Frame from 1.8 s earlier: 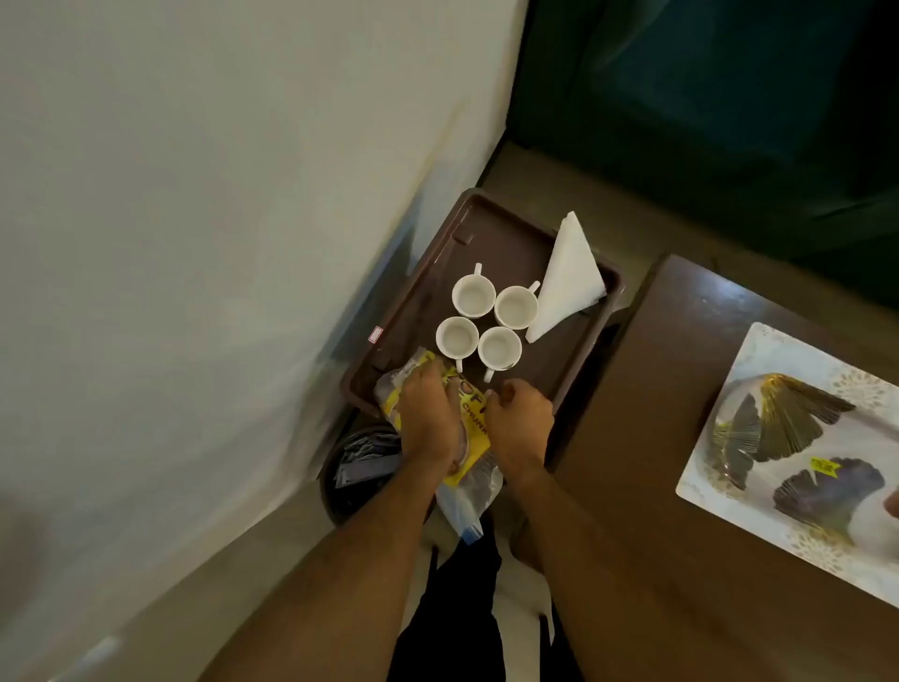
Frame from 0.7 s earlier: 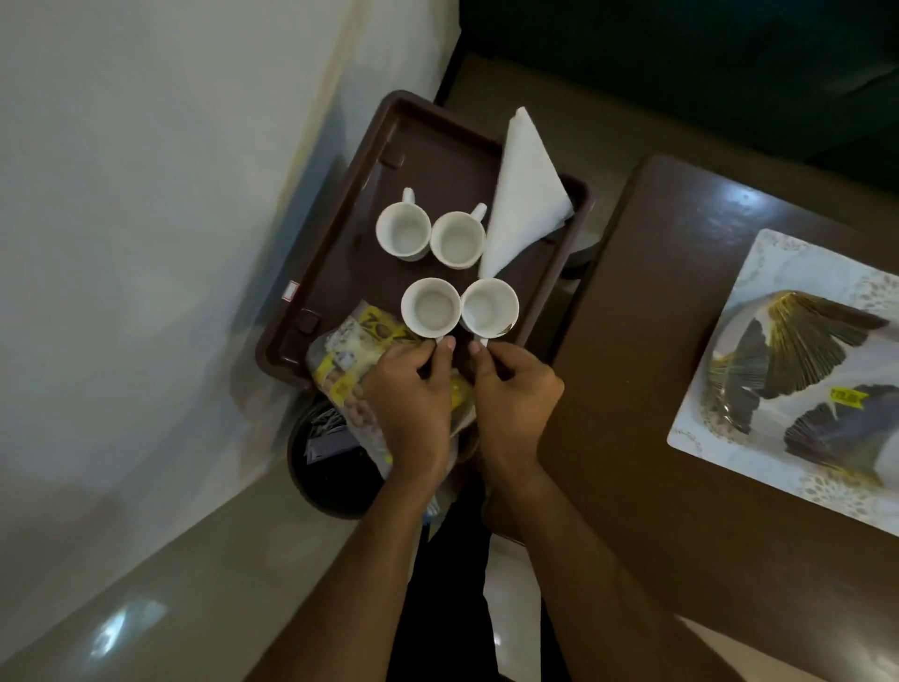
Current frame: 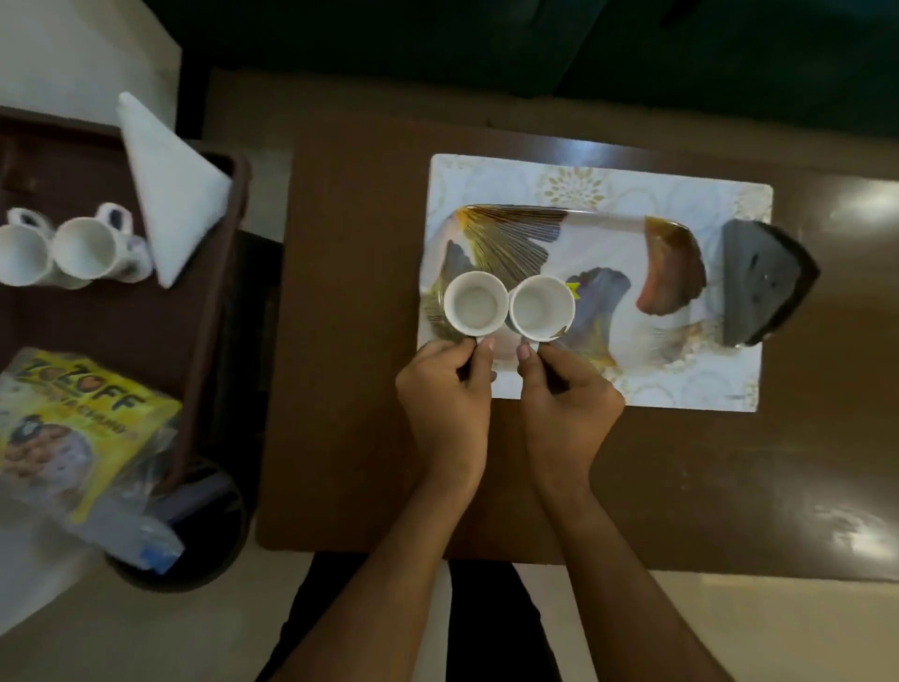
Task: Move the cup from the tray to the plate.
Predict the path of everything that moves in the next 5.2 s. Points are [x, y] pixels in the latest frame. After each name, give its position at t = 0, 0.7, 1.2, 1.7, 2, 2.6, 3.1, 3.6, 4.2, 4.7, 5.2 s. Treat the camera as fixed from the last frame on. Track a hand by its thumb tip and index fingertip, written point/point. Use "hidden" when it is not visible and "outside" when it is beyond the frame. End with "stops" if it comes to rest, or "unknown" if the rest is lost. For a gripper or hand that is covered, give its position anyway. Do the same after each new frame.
white cup: [475, 304] [530, 316] [529, 316] [530, 315] [536, 323] stops
white cup: [541, 308] [607, 316] stops
white cup: [25, 255] [25, 255] [25, 255] [25, 255] [25, 255] [25, 255] [42, 262] [59, 269] [53, 286] [56, 286] [227, 244]
white cup: [93, 249] [93, 249] [93, 249] [93, 249] [93, 249] [93, 249] [93, 249] [122, 247] [119, 251] [121, 248] [305, 214]
left hand: [483, 335]/[483, 339] [546, 344]/[539, 344] [549, 342]/[544, 348] [542, 348]/[532, 354] [485, 340]/[464, 309] [163, 269]/[142, 240] [70, 248]/[42, 216] [3, 266]/[4, 238] [27, 322]/[39, 316] [59, 315]/[76, 313] [240, 283]/[255, 287]
right hand: [528, 346]/[522, 355] [598, 348]/[597, 349] [599, 348]/[597, 349] [609, 347]/[626, 351] [542, 326]/[575, 307] [216, 274]/[234, 221] [115, 269]/[100, 204] [121, 252]/[129, 213] [136, 271]/[143, 259] [131, 271]/[140, 261] [318, 255]/[322, 247]

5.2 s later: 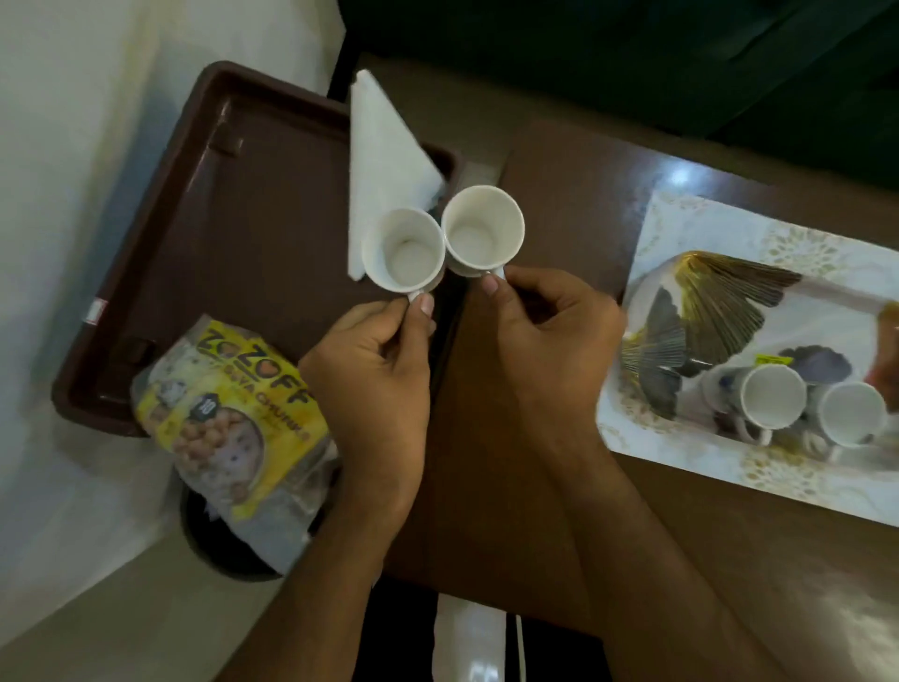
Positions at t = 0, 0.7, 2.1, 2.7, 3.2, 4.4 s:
white cup: [403, 250] [768, 256] [733, 279] [730, 279] [720, 303] [709, 294]
white cup: [482, 228] [791, 256] [777, 294] [771, 295] [763, 313] [775, 307]
left hand: [420, 296]/[429, 301] [741, 298]/[737, 309] [725, 311]/[709, 324] [723, 312]/[700, 268] [687, 305]/[725, 254] [732, 321]/[702, 260]
right hand: [496, 275]/[499, 266] [797, 302]/[803, 301] [782, 325]/[785, 325] [774, 321]/[815, 294] [803, 338]/[814, 268] [771, 335]/[818, 274]

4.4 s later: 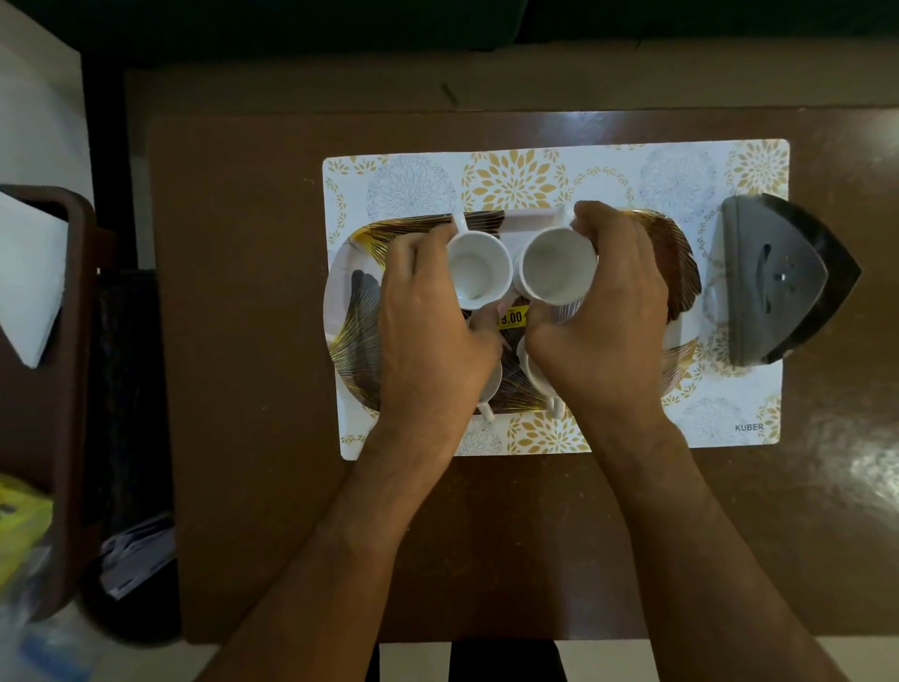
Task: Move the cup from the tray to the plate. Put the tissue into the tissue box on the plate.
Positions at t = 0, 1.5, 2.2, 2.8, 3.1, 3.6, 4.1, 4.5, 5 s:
white cup: [487, 382] [476, 350] stops
white cup: [538, 371] [559, 354] stops
folded white tissue: [31, 274] [31, 274] [31, 274] [31, 274] [31, 274] outside outside outside [248, 403]
left hand: [503, 297]/[450, 234] [508, 378]/[452, 326] [500, 378]/[432, 318] [155, 394]/[62, 338] outside outside outside outside [226, 339]/[250, 335]
right hand: [545, 306]/[586, 218] [539, 383]/[594, 325] [536, 387]/[611, 315] [222, 386]/[237, 284] [36, 352]/[21, 266] [47, 327]/[31, 257] outside outside [252, 385]/[248, 312]

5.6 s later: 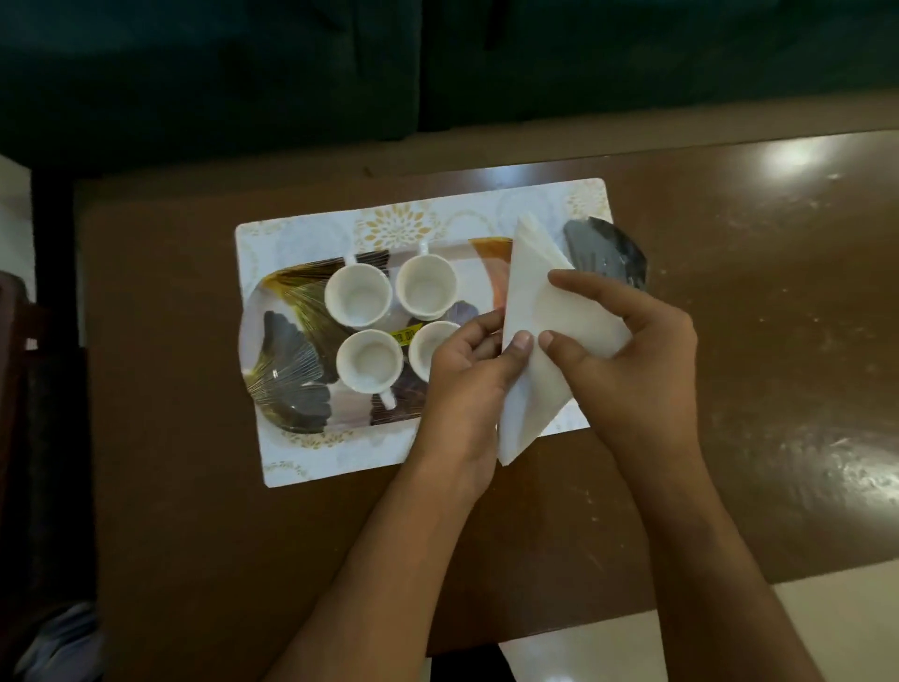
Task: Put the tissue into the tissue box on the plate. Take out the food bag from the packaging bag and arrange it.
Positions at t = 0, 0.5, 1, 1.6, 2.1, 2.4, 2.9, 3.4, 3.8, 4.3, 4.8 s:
folded white tissue: [548, 335] [659, 246] [621, 243] [593, 238] [475, 293] hidden hidden hidden hidden hidden hidden
left hand: [527, 337]/[521, 315] [599, 291]/[572, 264] [603, 290]/[578, 268] [542, 286]/[518, 255] [201, 349]/[176, 299] outside outside outside outside outside outside
right hand: [544, 327]/[557, 272] [666, 255]/[657, 188] [645, 267]/[626, 217] [601, 258]/[616, 216] [286, 344]/[279, 283] [47, 462]/[19, 395] outside outside outside outside outside

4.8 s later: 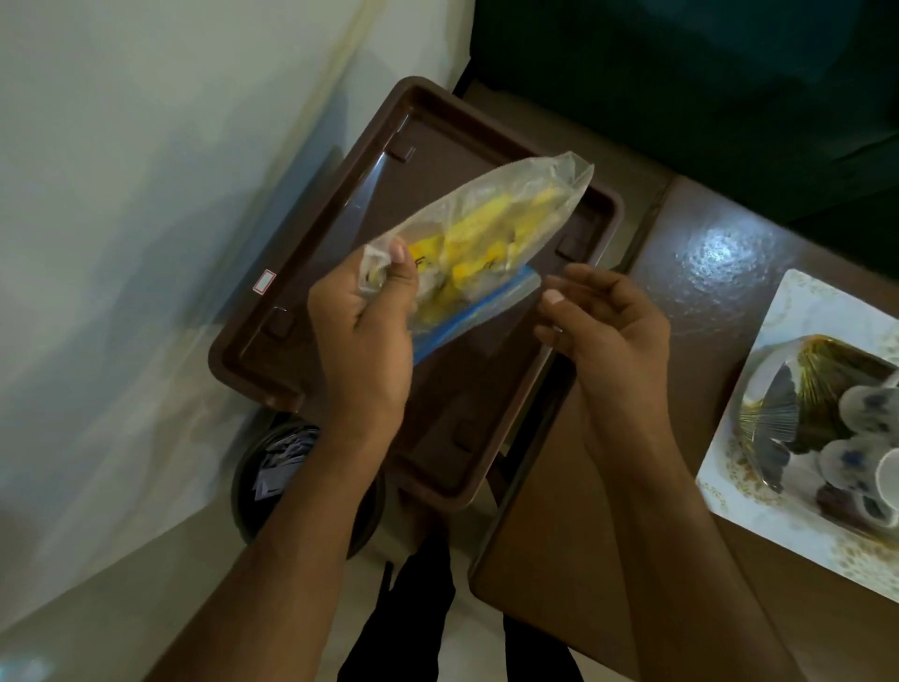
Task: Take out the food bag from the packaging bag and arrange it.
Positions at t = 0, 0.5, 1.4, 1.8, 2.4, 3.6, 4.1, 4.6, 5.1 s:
clear zip bag: [475, 253] [466, 241] [464, 232] [452, 245] [440, 245] [437, 234] [439, 220] [476, 223] [470, 210]
yellow Zoff food packet: [478, 263] [477, 280] [478, 301] [470, 293] [459, 284] [454, 284] [454, 271] [498, 275] [502, 251]
yellow Zoff food packet: [457, 232] [441, 229] [430, 273] [424, 262] [432, 249] [380, 285] [370, 278] [429, 289] [402, 251]
left hand: [394, 243]/[428, 251] [391, 162]/[399, 185] [373, 184]/[342, 166] [332, 201]/[342, 170] [423, 218]/[373, 146] [355, 151]/[295, 129] [313, 184]/[344, 151] [439, 220]/[395, 205] [424, 168]/[386, 185]
right hand: [550, 299]/[565, 273] [551, 229]/[568, 210] [551, 241]/[581, 230] [564, 232]/[574, 178] [527, 252]/[536, 233] [545, 205]/[583, 186] [505, 232]/[507, 171] [585, 198]/[587, 207] [539, 194]/[565, 192]

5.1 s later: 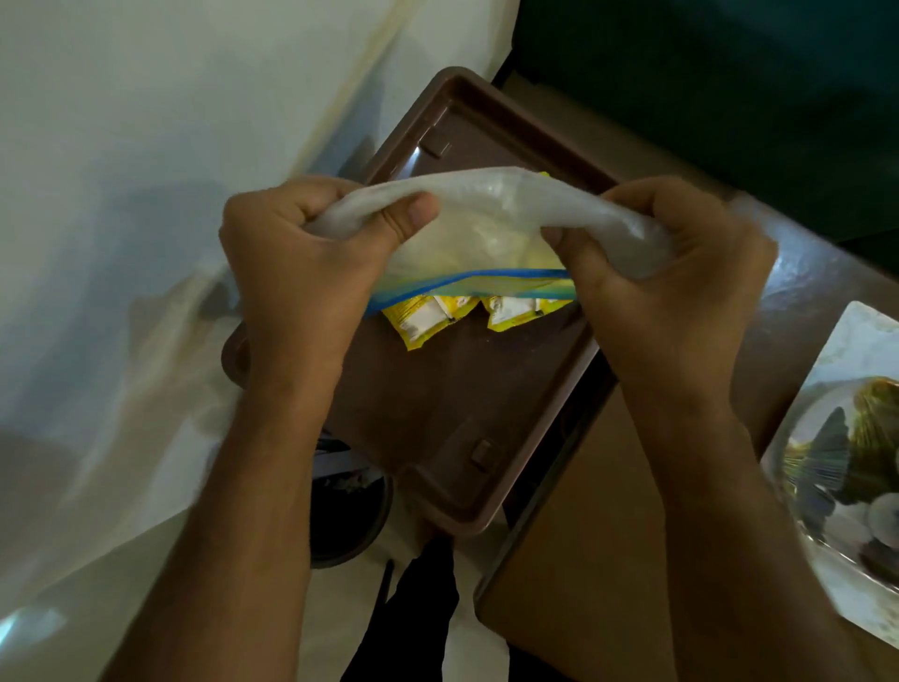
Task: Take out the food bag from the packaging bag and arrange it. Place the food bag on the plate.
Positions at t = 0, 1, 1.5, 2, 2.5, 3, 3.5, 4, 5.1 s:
clear zip bag: [485, 232] [422, 334] [364, 392] [256, 493] [291, 511] [322, 494] [303, 470] stops
yellow Zoff food packet: [531, 293] [531, 293] [531, 293] [531, 293] [531, 293] [531, 293] [531, 293] [531, 293] [446, 278]
left hand: [436, 184]/[393, 199] [391, 337]/[388, 306] [334, 411]/[282, 378] [244, 514]/[215, 512] [273, 528]/[268, 527] [303, 506]/[313, 509] [240, 493]/[198, 462] [365, 338]/[334, 303] [433, 232]/[475, 264]
right hand: [562, 218]/[592, 216] [425, 380]/[464, 303] [344, 430]/[364, 348] [258, 519]/[238, 492] [311, 516]/[296, 495] [348, 516]/[314, 484] [264, 524]/[252, 452] [419, 328]/[424, 267] [408, 317]/[458, 217]

